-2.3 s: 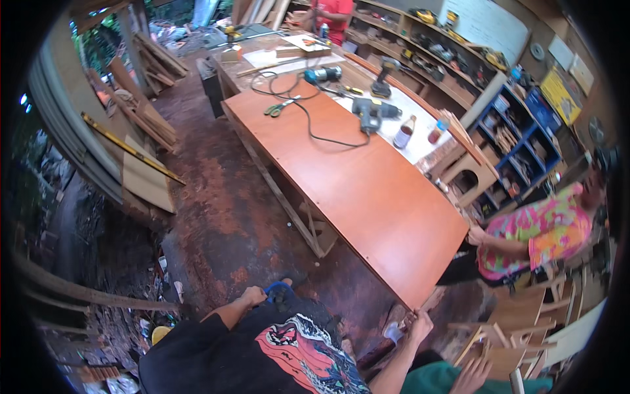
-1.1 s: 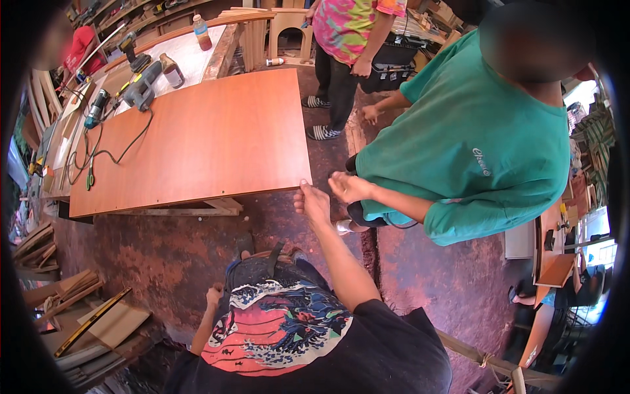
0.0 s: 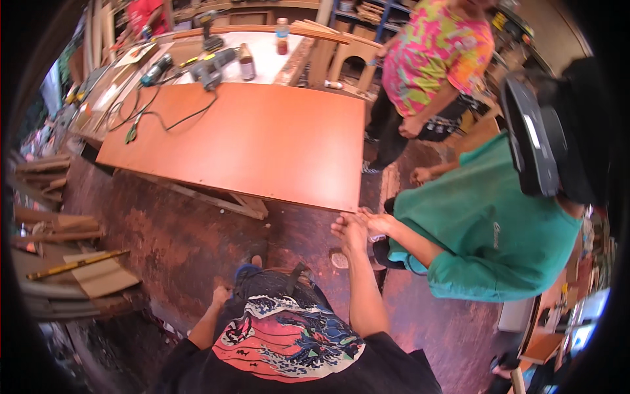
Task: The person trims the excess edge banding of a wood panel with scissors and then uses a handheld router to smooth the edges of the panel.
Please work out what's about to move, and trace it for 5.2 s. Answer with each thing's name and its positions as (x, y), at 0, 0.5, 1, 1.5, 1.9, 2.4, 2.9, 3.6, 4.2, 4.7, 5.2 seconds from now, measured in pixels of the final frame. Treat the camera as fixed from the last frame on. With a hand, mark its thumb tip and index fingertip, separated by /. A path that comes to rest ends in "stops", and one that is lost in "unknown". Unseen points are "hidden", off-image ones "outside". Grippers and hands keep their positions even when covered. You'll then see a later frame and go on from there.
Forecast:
left hand: (232, 287)/(231, 285) (228, 294)/(230, 294) (194, 295)/(197, 295) (188, 305)/(192, 307) (146, 266)/(149, 270) (123, 206)/(125, 210) (130, 214)/(130, 218) (132, 239)/(133, 240) (128, 267)/(130, 270) (127, 249)/(129, 252) (95, 211)/(98, 213)
right hand: (346, 210)/(340, 214) (373, 210)/(368, 213) (287, 250)/(289, 252) (266, 245)/(272, 247) (233, 230)/(237, 229) (362, 228)/(381, 226) (372, 236)/(386, 235) (220, 237)/(223, 242) (166, 208)/(168, 210) (162, 201)/(167, 201) (132, 172)/(136, 172)

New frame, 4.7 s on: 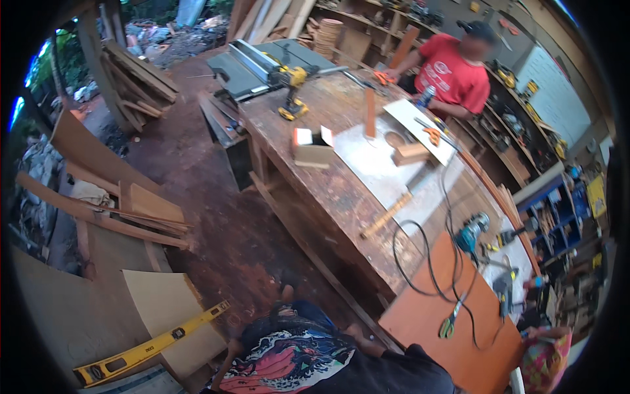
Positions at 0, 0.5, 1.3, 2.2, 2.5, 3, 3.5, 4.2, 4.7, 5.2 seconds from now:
left hand: (255, 338)/(252, 337) (228, 267)/(229, 267) (232, 196)/(230, 198) (321, 276)/(326, 271) (370, 320)/(381, 318) (386, 315)/(388, 312) (382, 316)/(385, 315) (405, 299)/(405, 284) (399, 304)/(413, 299) (395, 297)/(415, 299)
right hand: (354, 336)/(356, 336) (330, 276)/(332, 277) (256, 304)/(257, 310) (281, 333)/(280, 333) (269, 350)/(269, 351) (255, 349)/(254, 350) (263, 351)/(262, 351) (269, 338)/(268, 337) (264, 309)/(260, 309) (252, 293)/(241, 297)

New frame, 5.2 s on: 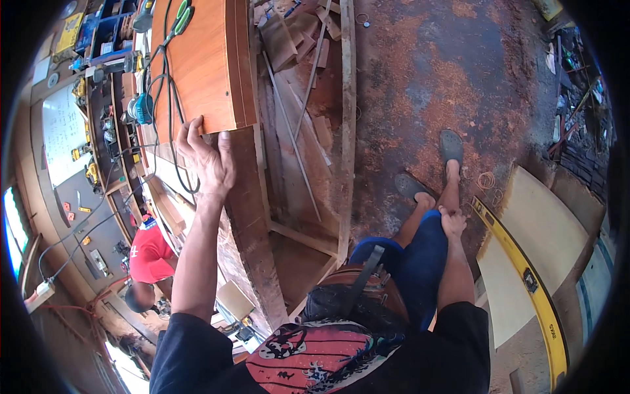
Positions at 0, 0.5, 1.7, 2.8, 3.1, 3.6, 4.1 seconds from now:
left hand: (227, 128)/(197, 113) (230, 130)/(201, 112) (227, 134)/(198, 116) (241, 133)/(202, 114) stops
right hand: (440, 206)/(455, 208) (444, 203)/(460, 203) (442, 204)/(451, 206) (251, 168)/(271, 112) (242, 169)/(265, 113) (238, 171)/(254, 117) (249, 160)/(248, 118)

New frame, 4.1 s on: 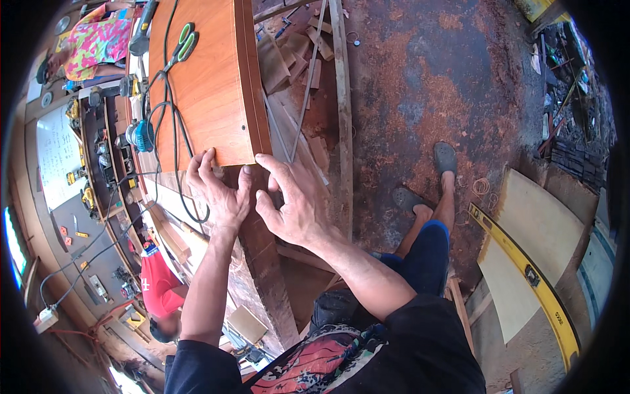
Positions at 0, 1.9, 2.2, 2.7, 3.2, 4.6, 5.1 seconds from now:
left hand: (248, 165)/(208, 146) (259, 159)/(229, 143) (255, 159)/(227, 144) (312, 163)/(288, 172) (303, 171)/(297, 168) (302, 127)/(325, 155) (295, 136)/(302, 161)
right hand: (263, 192)/(262, 153) (508, 210)/(506, 214) (507, 131)/(505, 137) outside outside outside outside

